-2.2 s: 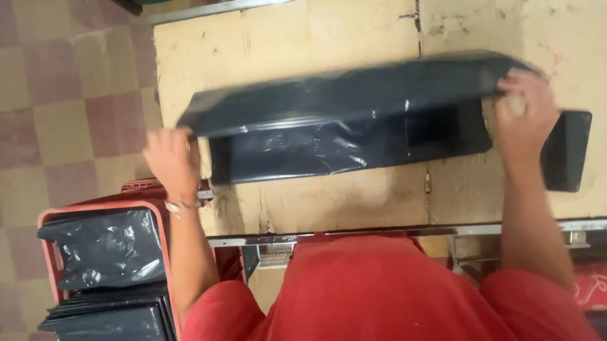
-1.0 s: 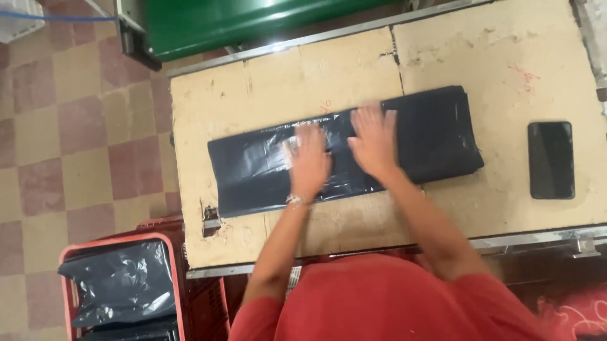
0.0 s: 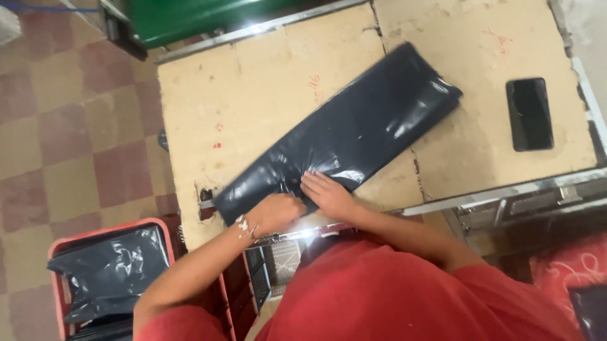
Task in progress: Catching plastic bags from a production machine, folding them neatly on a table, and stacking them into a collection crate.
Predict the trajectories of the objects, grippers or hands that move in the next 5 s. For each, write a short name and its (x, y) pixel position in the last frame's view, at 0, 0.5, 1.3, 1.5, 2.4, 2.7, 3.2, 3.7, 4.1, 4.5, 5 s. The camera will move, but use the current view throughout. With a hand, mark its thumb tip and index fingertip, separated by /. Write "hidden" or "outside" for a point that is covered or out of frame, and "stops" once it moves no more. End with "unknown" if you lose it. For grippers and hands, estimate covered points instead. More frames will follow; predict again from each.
black plastic bag bundle: (340, 137) (393, 124) (403, 142) (407, 153) (58, 315) (95, 288) (103, 288) (102, 279) (107, 276) (121, 276) (121, 276)
left hand: (298, 219)/(295, 219) (328, 141)/(330, 143) (367, 128)/(346, 128) (392, 129)/(379, 119) outside (75, 313)/(78, 316) (79, 256)/(67, 283) (91, 248)/(72, 280) (94, 248)/(75, 279) (88, 259)/(74, 279) (233, 181)/(214, 173)
right hand: (307, 220)/(300, 185) (400, 160)/(381, 164) (444, 170)/(446, 162) (436, 143)/(447, 127) (106, 255)/(79, 245) (133, 239)/(104, 242) (153, 299)/(114, 273) (161, 291)/(126, 268) (161, 293)/(128, 268) (213, 229)/(195, 210) (394, 132)/(407, 113)

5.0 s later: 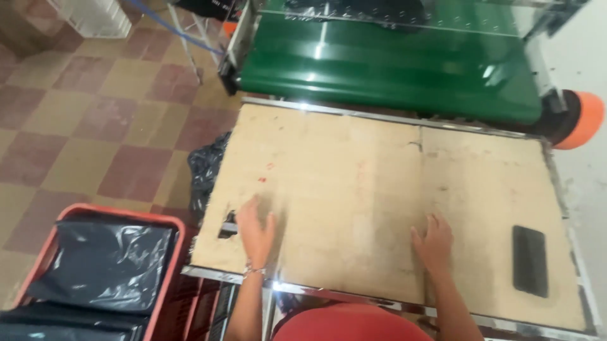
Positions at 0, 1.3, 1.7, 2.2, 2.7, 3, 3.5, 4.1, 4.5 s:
black plastic bag bundle: (353, 9) hidden hidden (356, 67) (386, 109) (365, 208) (366, 195) (375, 151) (370, 166)
left hand: (271, 212)/(260, 199) (331, 203)/(319, 189) (348, 166)/(340, 158) (333, 110)/(338, 113) (325, 147)/(318, 157) (275, 295)/(264, 279) (300, 154)/(303, 141) (241, 208)/(231, 213) (240, 249)/(236, 253)
right hand: (413, 228)/(428, 216) (429, 233)/(442, 218) (425, 235)/(439, 220) (425, 234)/(440, 218) (434, 209)/(446, 198) (428, 211)/(438, 202) (458, 182)/(463, 177) (440, 225)/(455, 220) (467, 273)/(483, 265)

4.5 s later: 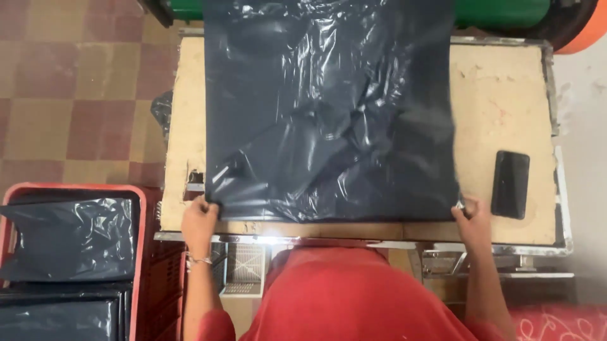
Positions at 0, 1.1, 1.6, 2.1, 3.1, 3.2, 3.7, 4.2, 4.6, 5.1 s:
black plastic bag bundle: (330, 112) (326, 110) (338, 107) (326, 117) (321, 110) (321, 111) (322, 112) (323, 148) (323, 151) (328, 152)
left hand: (213, 208)/(210, 212) (328, 213)/(334, 182) (252, 19)/(248, 23) (229, 194)/(215, 205) (321, 136)/(318, 114) (302, 118)/(291, 96) (335, 88)/(332, 74) (193, 86)/(178, 88) (199, 90)/(192, 88) (237, 94)/(230, 78)
right hand: (452, 204)/(469, 193) (435, 185)/(444, 166) (436, 179)/(445, 163) (432, 180)/(450, 164) (350, 143)/(348, 121) (374, 111)/(381, 85) (403, 28)/(410, 18) (440, 96)/(446, 81) (449, 94)/(430, 96) (396, 82)/(399, 64)

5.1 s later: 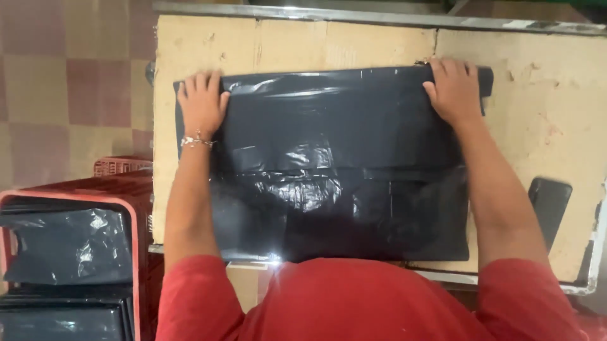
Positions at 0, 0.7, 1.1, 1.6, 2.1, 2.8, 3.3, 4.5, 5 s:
black plastic bag bundle: (332, 166) (334, 161) (339, 168) (344, 163) (348, 170) (404, 189) (415, 204) (158, 235) (28, 262)
left hand: (227, 91)/(218, 72) (217, 202)/(213, 193) (341, 165)/(342, 137) (247, 171)/(226, 148) (255, 200)/(261, 196) (327, 183)/(323, 186) (360, 221)/(350, 212) (85, 322)/(71, 306) outside
right hand: (423, 82)/(431, 58) (439, 210)/(440, 209) (333, 155)/(344, 128) (425, 157)/(457, 139) (332, 221)/(351, 190) (391, 230)/(384, 222) (410, 261)/(419, 255) (252, 199)/(240, 187) (80, 222)/(53, 209)

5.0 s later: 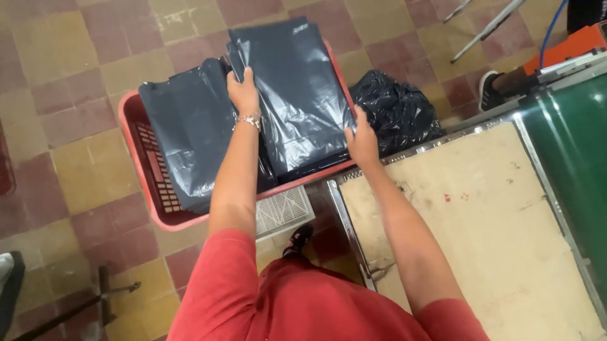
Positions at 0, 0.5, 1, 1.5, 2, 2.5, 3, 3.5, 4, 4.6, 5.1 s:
black plastic bag bundle: (292, 97) (292, 100) (301, 107) stops
left hand: (248, 68)/(243, 66) (315, 80)/(289, 54) (314, 80)/(291, 58) (440, 247)/(442, 218) (464, 323)/(473, 301) (458, 321)/(467, 301) (452, 316)/(464, 305) (449, 310)/(460, 304) stops
right hand: (347, 129)/(356, 106) (296, 159)/(305, 124) (350, 204)/(360, 185) outside outside outside outside outside outside stops

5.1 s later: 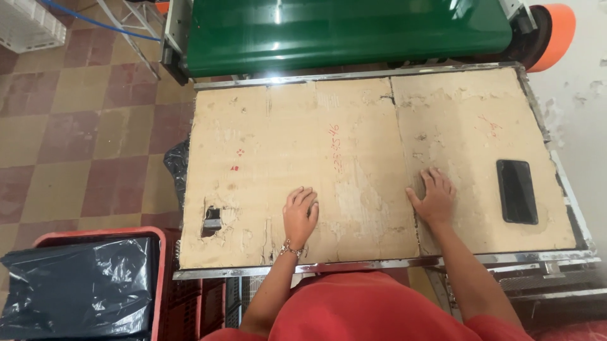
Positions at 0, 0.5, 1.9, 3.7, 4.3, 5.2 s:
black plastic bag bundle: outside outside outside (292, 142) (319, 146) (325, 179)
left hand: (316, 204)/(316, 196) (316, 206)/(316, 197) (294, 90)/(301, 94) (151, 107)/(137, 84) (215, 217)/(209, 220) (211, 246)/(208, 254)
right hand: (407, 189)/(423, 172) (406, 189)/(422, 172) (411, 193)/(425, 173) (471, 182)/(468, 176) (431, 195)/(432, 191) (459, 230)/(466, 229)

